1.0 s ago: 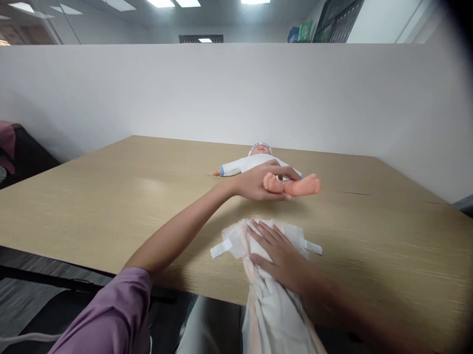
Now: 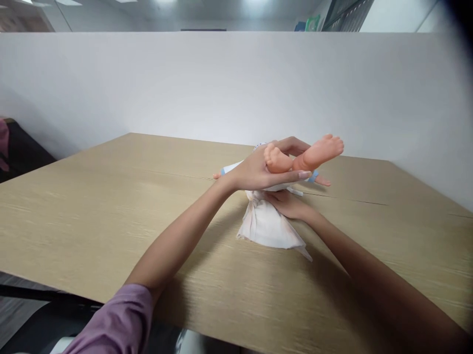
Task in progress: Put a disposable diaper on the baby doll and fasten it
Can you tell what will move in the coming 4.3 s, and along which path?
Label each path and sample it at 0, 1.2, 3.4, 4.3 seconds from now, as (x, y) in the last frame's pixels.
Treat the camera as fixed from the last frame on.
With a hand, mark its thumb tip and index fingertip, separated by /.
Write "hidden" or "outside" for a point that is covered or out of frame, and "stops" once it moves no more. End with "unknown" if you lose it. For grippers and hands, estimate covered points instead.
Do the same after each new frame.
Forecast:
baby doll in white outfit: (273, 165) (270, 182) (269, 187) (269, 187)
white disposable diaper: hidden (270, 223) (273, 203) (270, 203)
left hand: (312, 177)/(313, 163) (231, 232)/(258, 223) (259, 186)/(246, 192) (248, 184)/(243, 194)

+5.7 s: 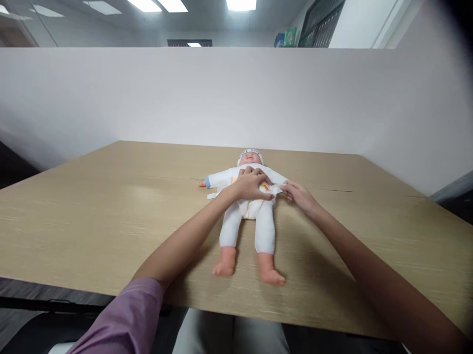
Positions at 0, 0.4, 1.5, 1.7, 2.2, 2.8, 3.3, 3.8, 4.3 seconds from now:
left hand: (274, 199)/(271, 187) (270, 197)/(267, 182) (219, 196)/(213, 197) (218, 197)/(211, 197) (229, 177)/(219, 188) (238, 173)/(233, 180) (232, 178)/(226, 182) (246, 213)/(241, 214) (246, 215)/(238, 218)
right hand: (278, 186)/(285, 193) (261, 183)/(266, 187) (233, 185)/(244, 184) (235, 187)/(244, 184) (235, 187)/(244, 185) (240, 178)/(246, 186) (250, 182)/(252, 180) (261, 217)/(260, 218) (255, 222)/(255, 218)

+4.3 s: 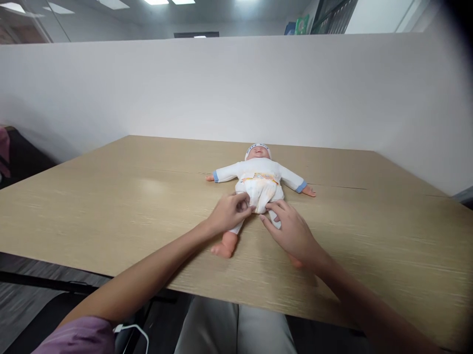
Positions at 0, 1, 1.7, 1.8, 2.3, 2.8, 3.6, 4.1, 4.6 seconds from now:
baby doll in white outfit: (259, 173) (259, 173) (259, 173) (259, 173) (259, 173) (259, 173) (258, 178) (312, 260) outside
white disposable diaper: (259, 192) (259, 193) (259, 195) (258, 194) (259, 196) (259, 196) (257, 195) (343, 303) outside
left hand: (255, 208)/(247, 211) (255, 204)/(242, 197) (254, 200)/(251, 202) (253, 199)/(250, 201) (253, 201)/(252, 202) (251, 198)/(249, 199) (238, 176)/(235, 166) (253, 282)/(231, 255) outside
right hand: (264, 216)/(263, 212) (266, 207)/(276, 201) (269, 207)/(269, 207) (270, 205)/(271, 205) (270, 204)/(271, 207) (273, 203)/(274, 207) (282, 177)/(285, 177) (327, 214)/(313, 199) outside

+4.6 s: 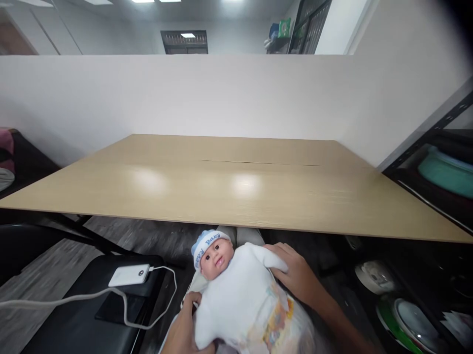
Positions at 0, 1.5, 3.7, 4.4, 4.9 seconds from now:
baby doll in white outfit: (255, 308) (239, 296) (231, 295) stops
white disposable diaper: (285, 329) (271, 322) (251, 239) (251, 237) (250, 235)
left hand: (218, 333)/(212, 304) (258, 308)/(263, 295) (279, 340)/(277, 318) (282, 335)/(278, 312) (283, 345)/(279, 313)
right hand: (273, 264)/(260, 251) (259, 277)/(251, 280) (264, 253)/(262, 254) unknown

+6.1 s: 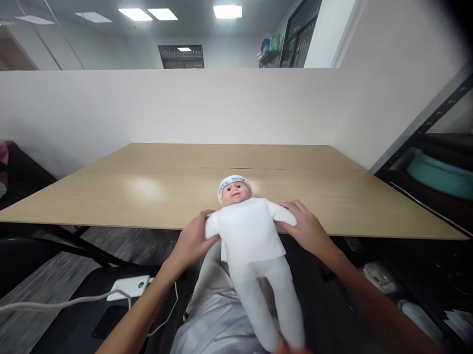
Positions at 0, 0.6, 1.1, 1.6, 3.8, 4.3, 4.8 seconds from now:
baby doll in white outfit: (250, 244) (251, 215) (246, 181) (244, 162) stops
white disposable diaper: (254, 237) (254, 237) (254, 237) hidden hidden (252, 232) (250, 226)
left hand: (217, 234)/(215, 214) (223, 206)/(217, 201) (225, 177)/(221, 172) (222, 163)/(216, 158) unknown
right hand: (278, 218)/(275, 208) (284, 210)/(283, 205) (274, 181)/(271, 176) (266, 165)/(266, 160) unknown

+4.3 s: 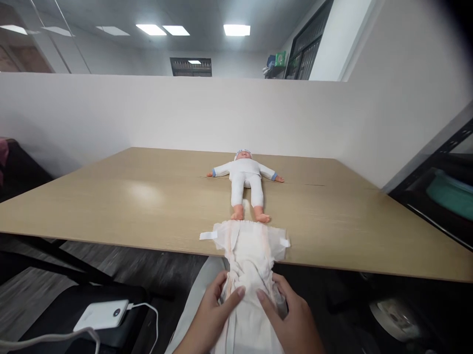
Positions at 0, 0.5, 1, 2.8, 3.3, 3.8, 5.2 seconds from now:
baby doll in white outfit: (245, 171) (245, 171) (245, 171) (240, 159) (242, 166) stops
white disposable diaper: (249, 270) (246, 267) (245, 249) (244, 195) (244, 191) (244, 191) (244, 172)
left hand: (245, 287)/(244, 282) (244, 291)/(235, 289) (228, 213)/(237, 201) (255, 165)/(258, 157) (251, 192)/(257, 175) (225, 209)/(236, 196) (237, 167)/(233, 172)
right hand: (259, 292)/(266, 279) (241, 261)/(247, 233) (234, 254)/(234, 229) (237, 179)/(237, 174) (254, 192)/(251, 178) (271, 202)/(258, 199) (259, 171)/(256, 173)

